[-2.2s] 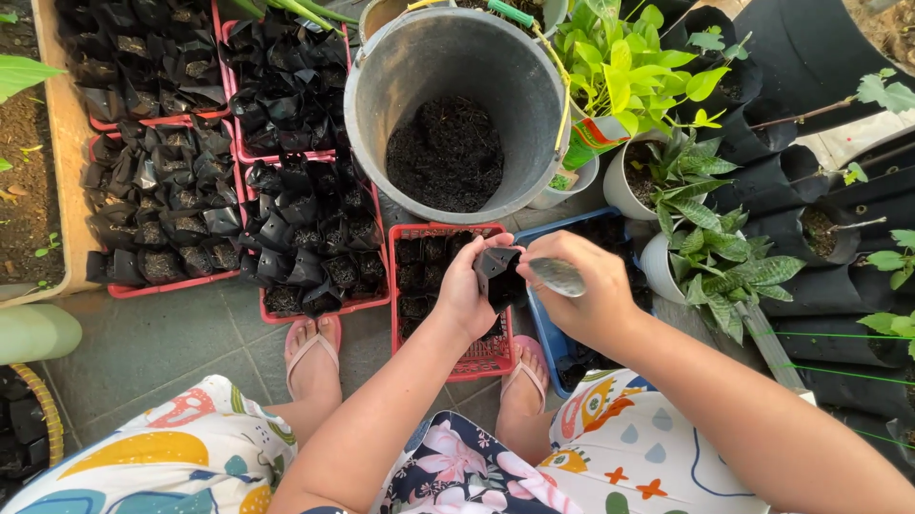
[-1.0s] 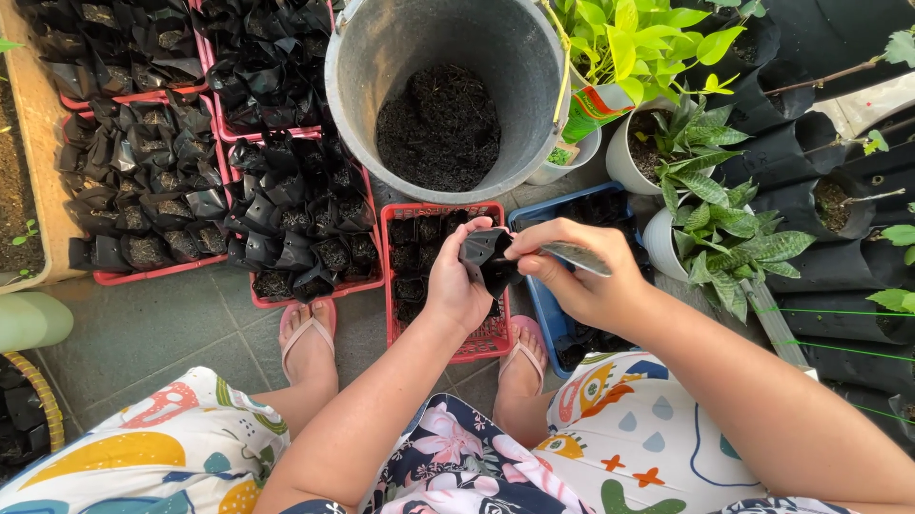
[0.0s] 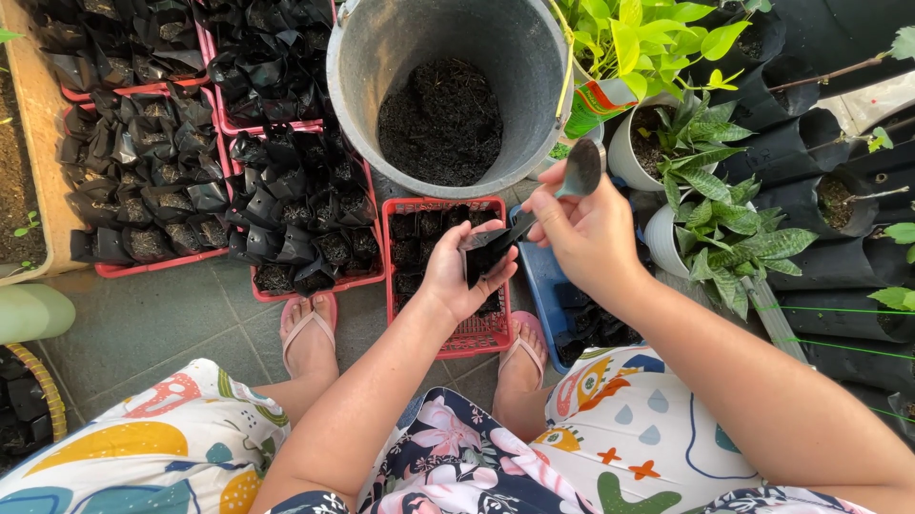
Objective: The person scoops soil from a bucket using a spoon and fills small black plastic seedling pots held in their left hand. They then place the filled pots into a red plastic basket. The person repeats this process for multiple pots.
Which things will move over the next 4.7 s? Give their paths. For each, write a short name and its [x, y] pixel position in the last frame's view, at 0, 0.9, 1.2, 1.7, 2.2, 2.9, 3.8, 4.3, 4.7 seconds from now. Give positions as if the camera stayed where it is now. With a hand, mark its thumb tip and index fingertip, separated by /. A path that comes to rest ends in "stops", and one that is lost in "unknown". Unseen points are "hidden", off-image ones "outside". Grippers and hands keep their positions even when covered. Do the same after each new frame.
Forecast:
metal spoon: [563, 188] [501, 208] [482, 217] [481, 247] [443, 297] [431, 297] [431, 306] [425, 309] [429, 297]
small black seedling pot: [488, 254] [454, 240] [459, 245] [482, 280] [446, 321] [426, 320] [427, 326] [420, 329] [415, 328]
left hand: [468, 219]/[498, 220] [413, 212]/[452, 208] [422, 209]/[469, 207] [408, 314]/[406, 322] [397, 327]/[416, 302] [421, 319]/[414, 304] [405, 324]/[408, 329] [408, 320]/[409, 319] [396, 320]/[402, 317]
right hand: [541, 192]/[544, 180] [488, 247]/[491, 221] [496, 235]/[488, 230] [504, 263]/[495, 258] [460, 310]/[457, 308] [436, 317]/[432, 316] [438, 326]/[435, 317] [428, 328]/[435, 318] [436, 318]/[434, 321]

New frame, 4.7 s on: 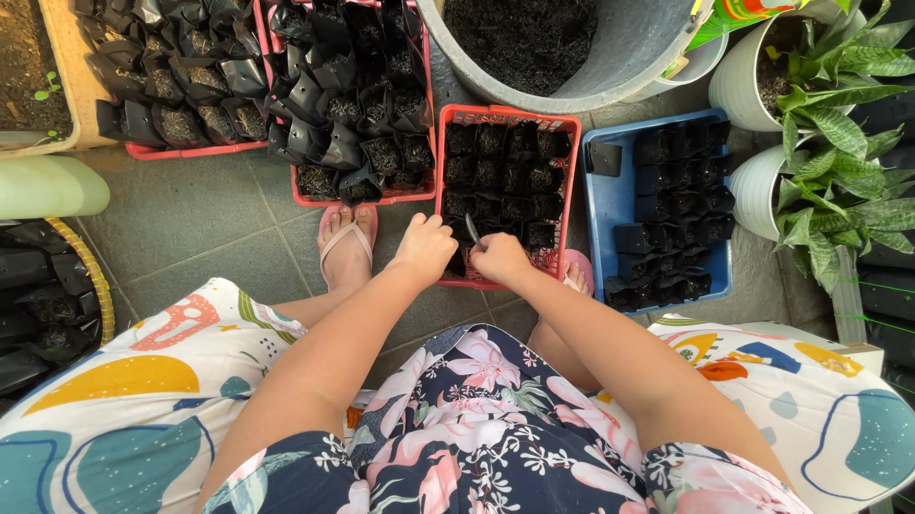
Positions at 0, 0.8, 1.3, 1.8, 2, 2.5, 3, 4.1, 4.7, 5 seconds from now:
metal spoon: [473, 231] [615, 129] [643, 204] [625, 159] [601, 144] [596, 161] [771, 52] [725, 174] [649, 149] [729, 148]
small black seedling pot: [631, 238] [631, 237] [631, 235] [620, 194] [604, 190] [589, 235] [608, 212] [601, 172] [588, 187] [601, 181]
left hand: [436, 252]/[443, 249] [459, 228]/[449, 231] [432, 181]/[436, 180] [480, 193]/[487, 191] [502, 180]/[516, 175] [536, 132]/[590, 144] [552, 117]/[623, 136] [524, 96]/[587, 104] stops
right hand: [479, 255]/[475, 258] [597, 141]/[597, 158] [633, 239]/[642, 237] [639, 191]/[638, 193] [623, 177]/[632, 184] [601, 214]/[611, 226] [742, 98]/[708, 69] [645, 143]/[640, 137] [601, 149]/[591, 148] [660, 133]/[626, 135]

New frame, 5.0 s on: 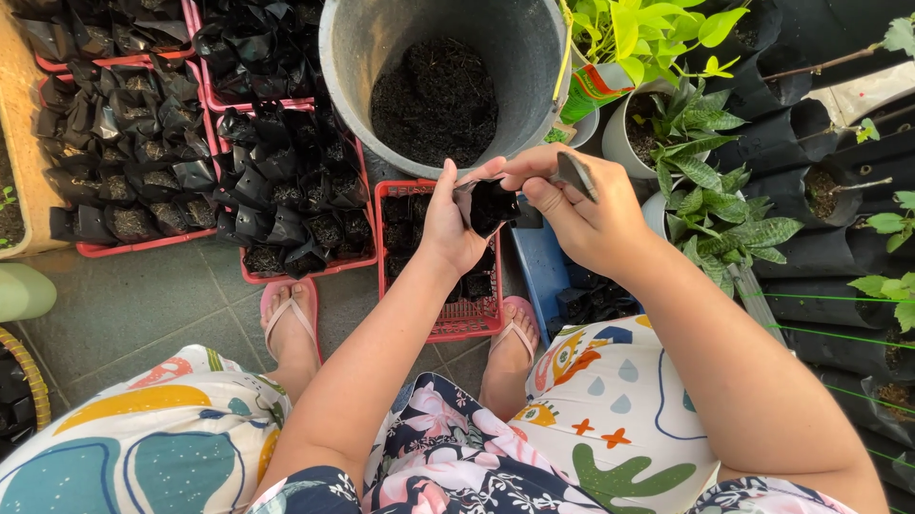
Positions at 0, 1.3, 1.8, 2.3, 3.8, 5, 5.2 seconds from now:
metal spoon: [570, 177] [552, 177] [543, 179] [560, 194] [557, 210] [525, 201] [549, 201]
left hand: [446, 158]/[497, 158] [448, 158]/[492, 152] [444, 157]/[490, 148] [440, 158]/[488, 150] [467, 155]/[515, 158] [442, 158]/[487, 146] [438, 158]/[484, 147]
right hand: [525, 172]/[505, 176] [523, 165]/[511, 161] [509, 173]/[499, 173] [512, 178]/[500, 171] [507, 203]/[490, 199] [497, 184]/[483, 176] [507, 174]/[495, 166]

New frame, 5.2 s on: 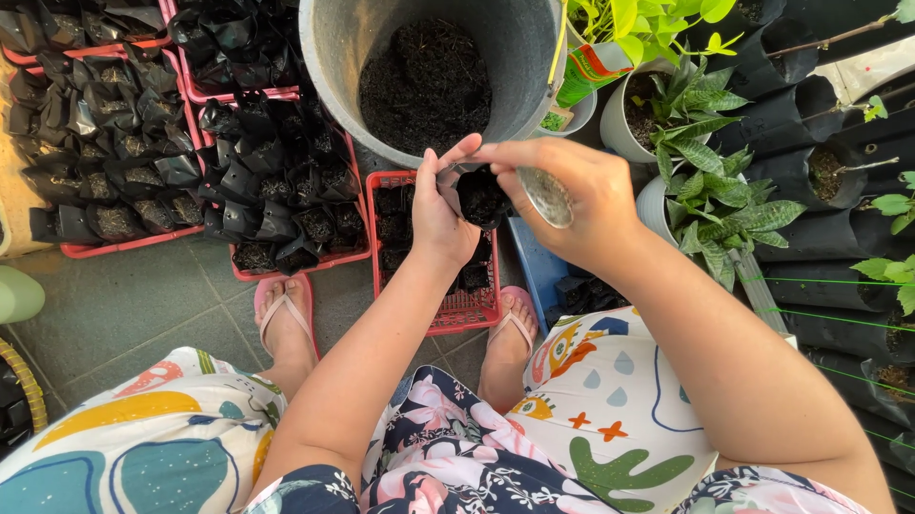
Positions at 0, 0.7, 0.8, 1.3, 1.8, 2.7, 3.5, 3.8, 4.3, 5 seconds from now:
metal spoon: [540, 194] [561, 193] [546, 185] [533, 169] [546, 164] [575, 152] [537, 133] [526, 112] [490, 175] [468, 275]
small black seedling pot: [476, 196] [478, 199] [473, 197] [471, 196] [492, 204] [458, 173] [383, 158] [422, 163] [464, 208] [463, 302]
left hand: [428, 150]/[476, 138] [440, 148]/[489, 142] [440, 149]/[488, 143] [440, 152]/[486, 142] [450, 151]/[491, 153] [423, 155]/[444, 154] [339, 148]/[355, 173] [379, 147]/[409, 148] [424, 176]/[464, 170] [427, 310]/[426, 309]
right hand: [497, 167]/[485, 159] [506, 184]/[493, 174] [503, 197]/[492, 183] [499, 177]/[486, 163] [502, 161]/[493, 152] [527, 149]/[518, 140] [509, 136]/[502, 133] [518, 122]/[502, 136] [492, 187]/[482, 199] [475, 289]/[479, 297]

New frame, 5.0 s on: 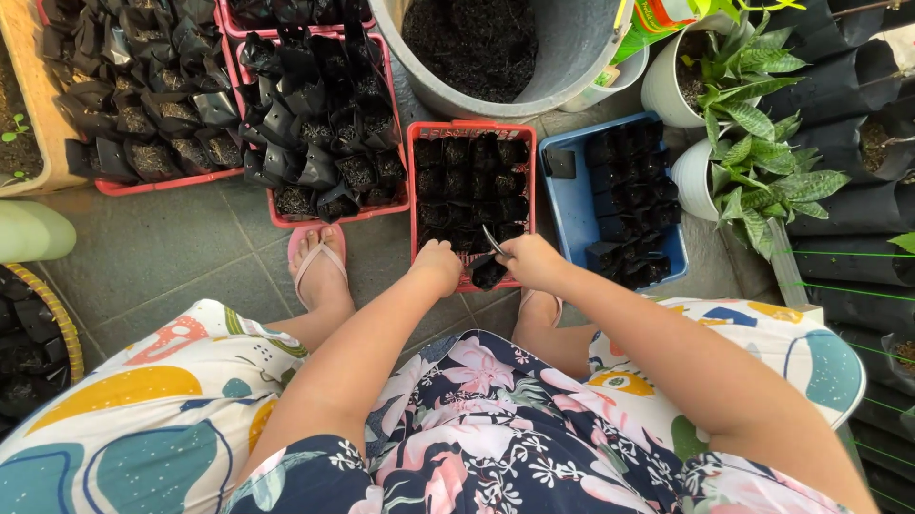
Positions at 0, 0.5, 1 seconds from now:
metal spoon: [493, 243] [478, 245] [472, 251]
small black seedling pot: [486, 271] [468, 266] [461, 266]
left hand: [447, 277]/[446, 276] [441, 265]/[442, 266] [451, 254]/[450, 251]
right hand: [500, 258]/[503, 267] [489, 260]/[481, 265] [483, 267]/[475, 257]

